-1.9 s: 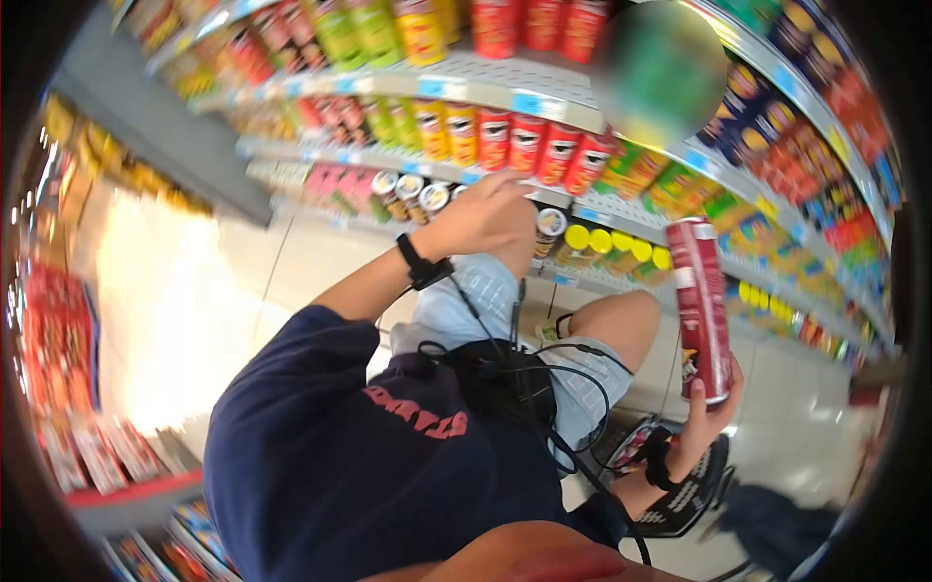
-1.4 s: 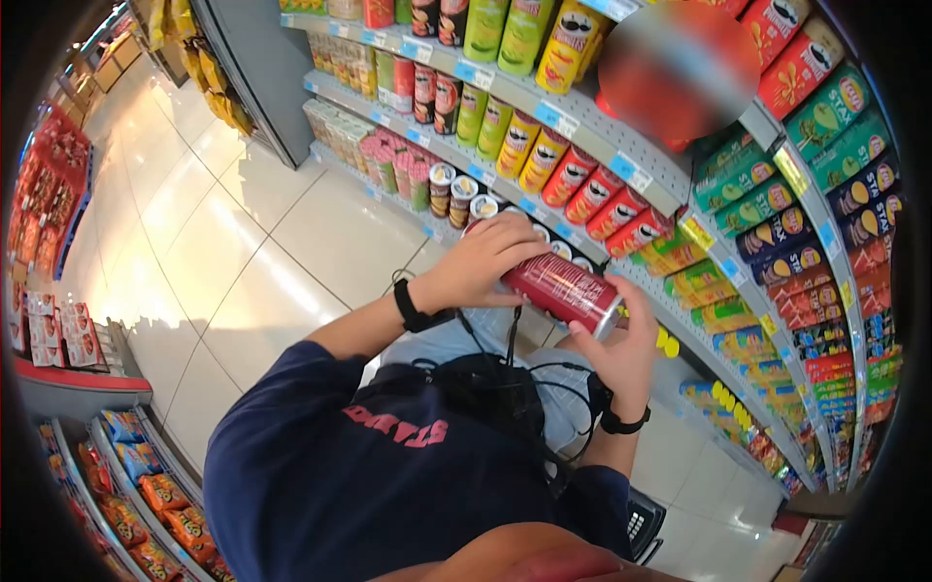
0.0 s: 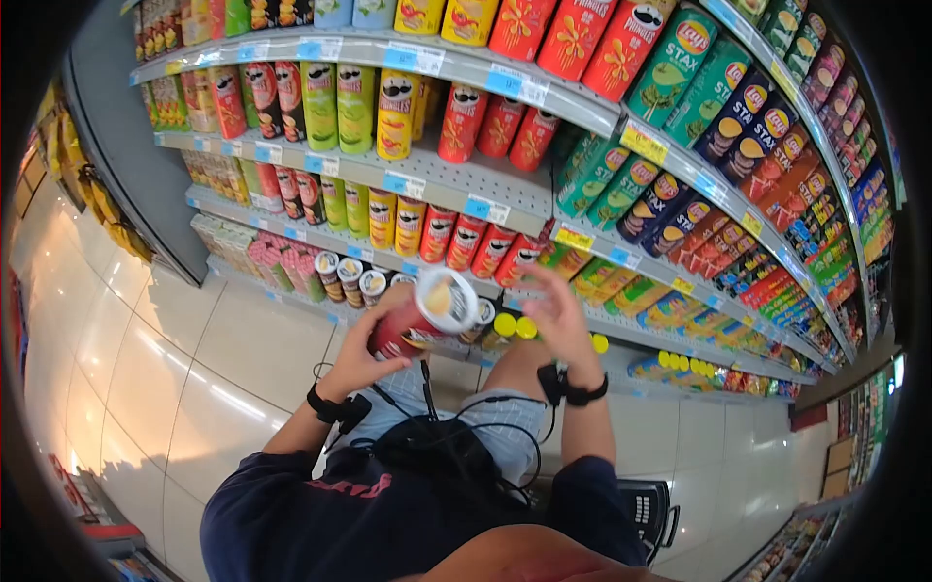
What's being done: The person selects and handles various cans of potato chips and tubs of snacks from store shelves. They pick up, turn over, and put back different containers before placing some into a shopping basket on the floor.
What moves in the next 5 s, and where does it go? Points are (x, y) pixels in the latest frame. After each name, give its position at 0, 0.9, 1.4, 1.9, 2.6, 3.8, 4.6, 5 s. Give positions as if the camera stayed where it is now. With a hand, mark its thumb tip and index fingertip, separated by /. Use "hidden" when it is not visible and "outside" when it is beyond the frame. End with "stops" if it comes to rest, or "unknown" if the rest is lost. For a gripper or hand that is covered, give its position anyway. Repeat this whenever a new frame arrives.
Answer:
dark red Jacker chip can: (422, 316) (349, 305) (348, 306) (345, 312) (345, 310) (340, 311) stops
red Pringles can: (462, 122) (462, 122) (462, 122) (462, 122) (462, 121) (443, 136) stops
left hand: (409, 366)/(391, 306) (356, 351)/(332, 309) stops
right hand: (521, 307)/(527, 267) (495, 104)/(519, 82) (489, 96)/(516, 81) (494, 104)/(523, 90) (444, 141)/(476, 125) (435, 153)/(462, 138) (524, 132)/(550, 128) (519, 137)/(531, 127)

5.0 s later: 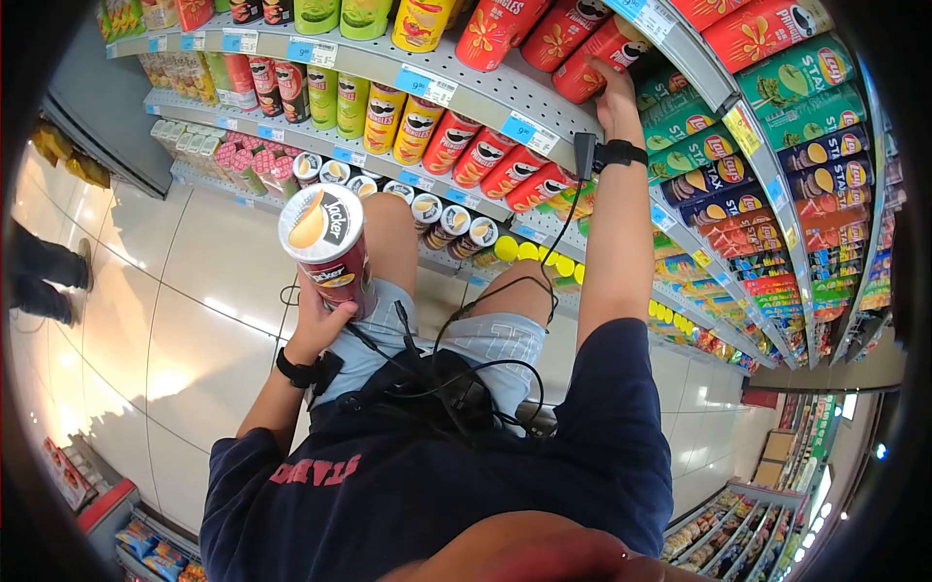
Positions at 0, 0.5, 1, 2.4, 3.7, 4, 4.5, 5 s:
dark red Jacker chip can: (328, 247) (326, 249) (333, 246) (323, 248) (331, 247) (324, 252) (323, 249) (360, 247)
red Pringles can: (495, 31) (495, 31) (495, 31) (495, 31) (466, 47) (526, 17) (490, 38) (501, 28)
red Pringles can: (600, 60) (613, 77) (617, 84) (624, 86) (624, 86) (624, 86) (624, 86) (614, 101)
left hand: (358, 309)/(318, 247) (354, 309)/(318, 248) (355, 305)/(313, 244) (348, 306)/(321, 253) (356, 308)/(319, 249) (354, 311)/(315, 255) (350, 303)/(321, 258) (378, 309)/(341, 252)
right hand: (586, 57)/(598, 47) (585, 73)/(616, 75) (590, 80)/(633, 85) (535, 40)/(580, 39) (466, 37)/(471, 29) (463, 36)/(465, 27) (503, 50)/(515, 36) (583, 102)/(648, 100)

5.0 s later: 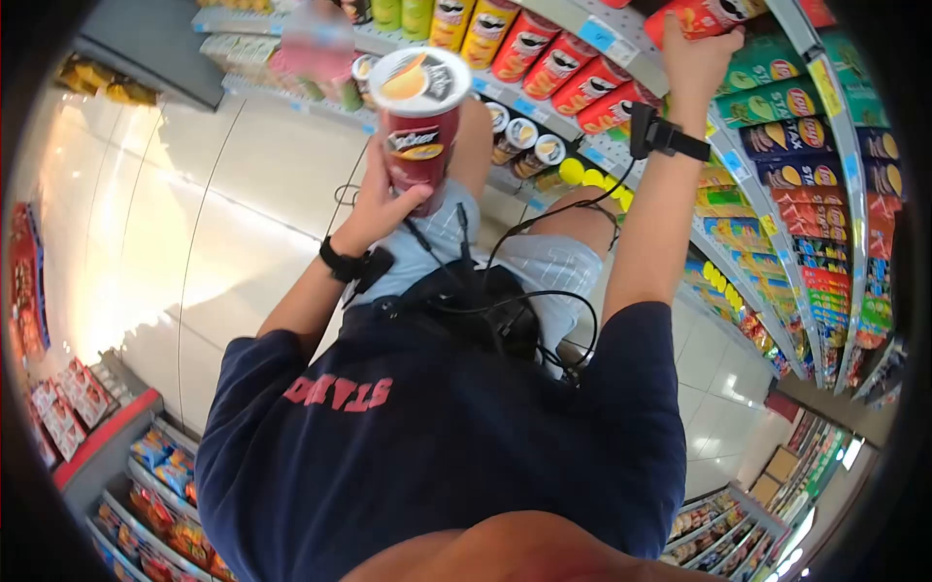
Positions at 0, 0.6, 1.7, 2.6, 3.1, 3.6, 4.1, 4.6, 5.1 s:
dark red Jacker chip can: (418, 124) (421, 128) (362, 131) (414, 140) (531, 197) (524, 178) (525, 165) (528, 172) (534, 165)
red Pringles can: (699, 17) outside hidden hidden hidden hidden hidden hidden hidden
left hand: (430, 189)/(396, 130) (432, 201)/(387, 125) (375, 151)/(363, 126) (417, 173)/(425, 108) (498, 228)/(523, 184) (345, 172)/(347, 127) (339, 261)/(319, 202) unknown
right hand: (666, 12)/(733, 27) (657, 4)/(721, 18) (673, 291)/(679, 285) (643, 271)/(661, 251) (514, 216)/(564, 166) (513, 180)/(542, 164) (512, 167)/(546, 162) (518, 175)/(551, 170) (520, 167)/(553, 164)

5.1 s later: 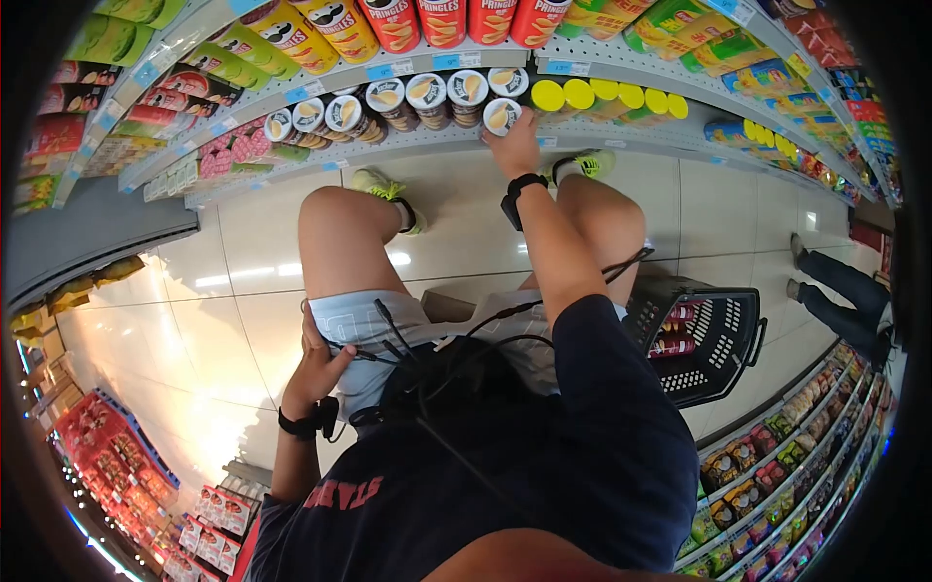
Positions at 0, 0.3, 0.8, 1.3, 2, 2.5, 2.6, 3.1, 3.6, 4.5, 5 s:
dark red Jacker chip can: (501, 121) (499, 117) (481, 134) (475, 118) (477, 118) (476, 109) (474, 105) (464, 90) stops
dark red Jacker chip can: hidden hidden hidden hidden hidden hidden hidden hidden hidden (658, 302) (685, 317)
right hand: (488, 131)/(522, 107) (486, 131)/(521, 107) (470, 144)/(504, 126) (459, 127)/(497, 112) (467, 118)/(492, 115) (467, 106)/(482, 109) (466, 101)/(480, 107) (455, 88)/(479, 91) (458, 108)/(464, 126) (670, 294)/(662, 289) (697, 312)/(688, 306)

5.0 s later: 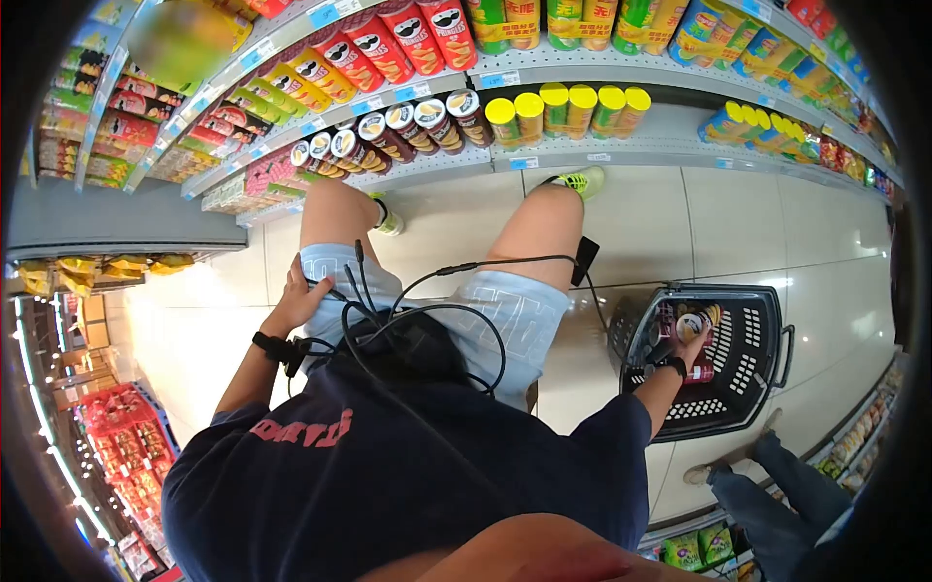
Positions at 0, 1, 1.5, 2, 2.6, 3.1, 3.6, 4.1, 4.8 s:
dark red Jacker chip can: (690, 330) (419, 159) (414, 158) (413, 146) (414, 135) (418, 137) (424, 138) (411, 127) (412, 134)
left hand: (330, 280)/(295, 254) (301, 284)/(278, 242) (298, 282)/(275, 237) (301, 274)/(280, 226) (301, 274)/(280, 229) (303, 274)/(282, 229) (303, 272)/(282, 228) (306, 271)/(289, 223) (341, 250)/(339, 199)
right hand: (703, 321)/(695, 318) (390, 156)/(415, 130) (394, 168)/(380, 144) (396, 154)/(380, 134) (395, 137)/(387, 124) (390, 136)/(400, 149) (398, 133)/(406, 139) (384, 120)/(406, 130) (710, 363)/(705, 360)

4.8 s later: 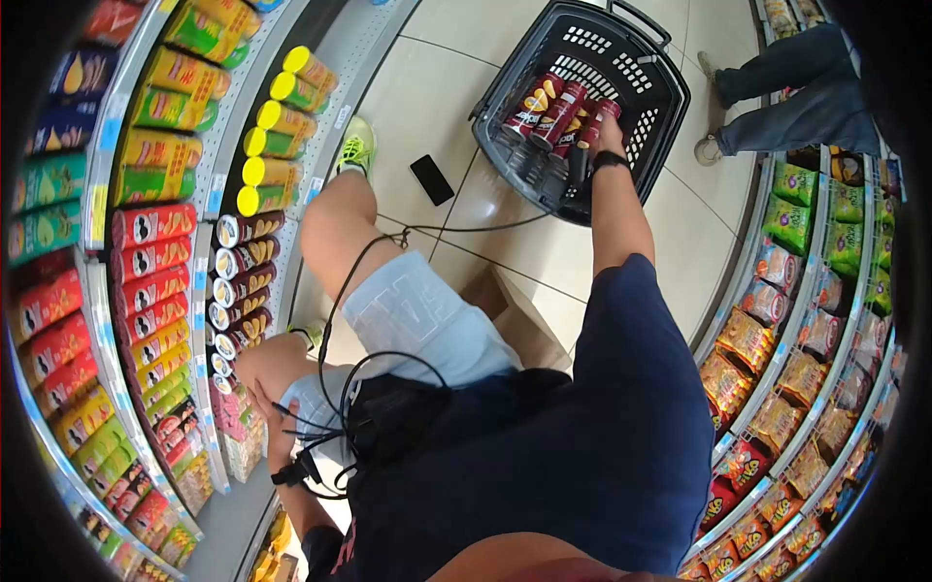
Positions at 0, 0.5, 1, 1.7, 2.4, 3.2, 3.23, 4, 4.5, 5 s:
dark red Jacker chip can: (597, 127) (596, 126) (593, 120) (205, 352) (221, 403) (248, 394) (245, 393) (240, 352) (246, 326) (250, 312)
left hand: (294, 408)/(253, 387) (296, 416)/(253, 400) (272, 418)/(244, 403) (216, 421)/(207, 393) (225, 422)/(219, 389) (236, 381)/(256, 359) (233, 382)/(254, 359) (210, 362)/(222, 341) (220, 322)/(222, 313) (218, 321)/(220, 318)
right hand: (594, 106)/(590, 108) (559, 137)/(552, 143) (603, 105)/(580, 105) (202, 339)/(179, 291) (230, 389)/(201, 349) (270, 389)/(238, 339) (267, 390)/(234, 339) (247, 355)/(216, 319) (252, 326)/(233, 294) (257, 315)/(238, 289)

